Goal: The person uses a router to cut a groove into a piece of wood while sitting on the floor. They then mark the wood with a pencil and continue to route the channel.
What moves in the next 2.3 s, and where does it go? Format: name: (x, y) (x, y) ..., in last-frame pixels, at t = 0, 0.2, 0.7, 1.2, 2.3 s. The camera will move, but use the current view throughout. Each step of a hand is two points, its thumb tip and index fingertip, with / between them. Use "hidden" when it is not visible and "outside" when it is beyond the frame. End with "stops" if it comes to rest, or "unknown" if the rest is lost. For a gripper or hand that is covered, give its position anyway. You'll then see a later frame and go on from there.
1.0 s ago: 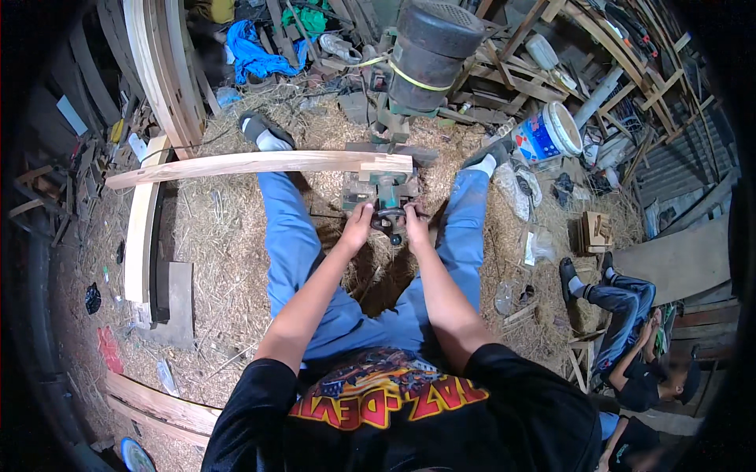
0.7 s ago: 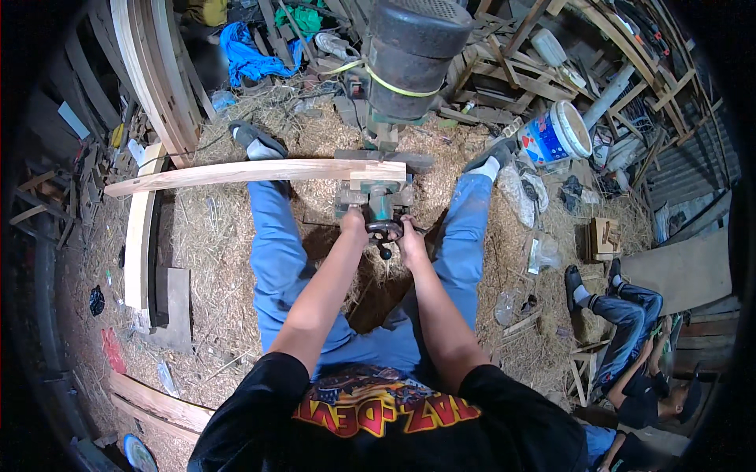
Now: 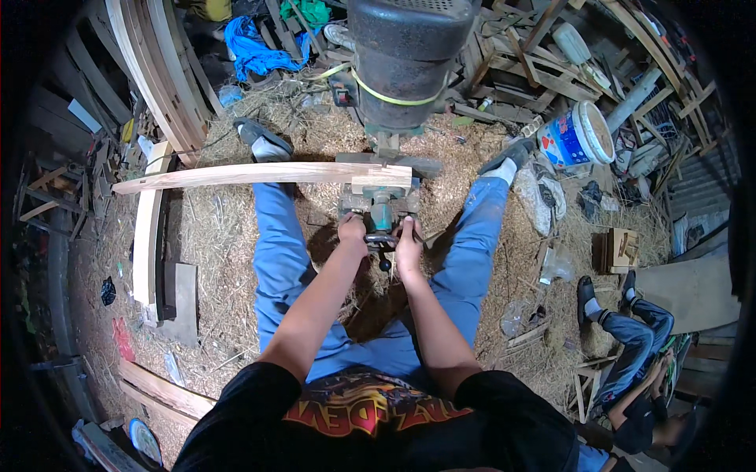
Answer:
small dark metal wrench: (408, 217) (409, 223) (454, 237) hidden hidden
black machine handwheel: (380, 242) (380, 242) (380, 242) (375, 261) (380, 248)
left hand: (354, 215)/(351, 210) (356, 199)/(357, 198) (373, 216)/(374, 216) (357, 184)/(334, 164) (368, 222)/(364, 215)
right hand: (405, 217)/(399, 225) (423, 221)/(422, 221) (428, 237)/(430, 238) (391, 238)/(403, 221) (406, 230)/(403, 228)

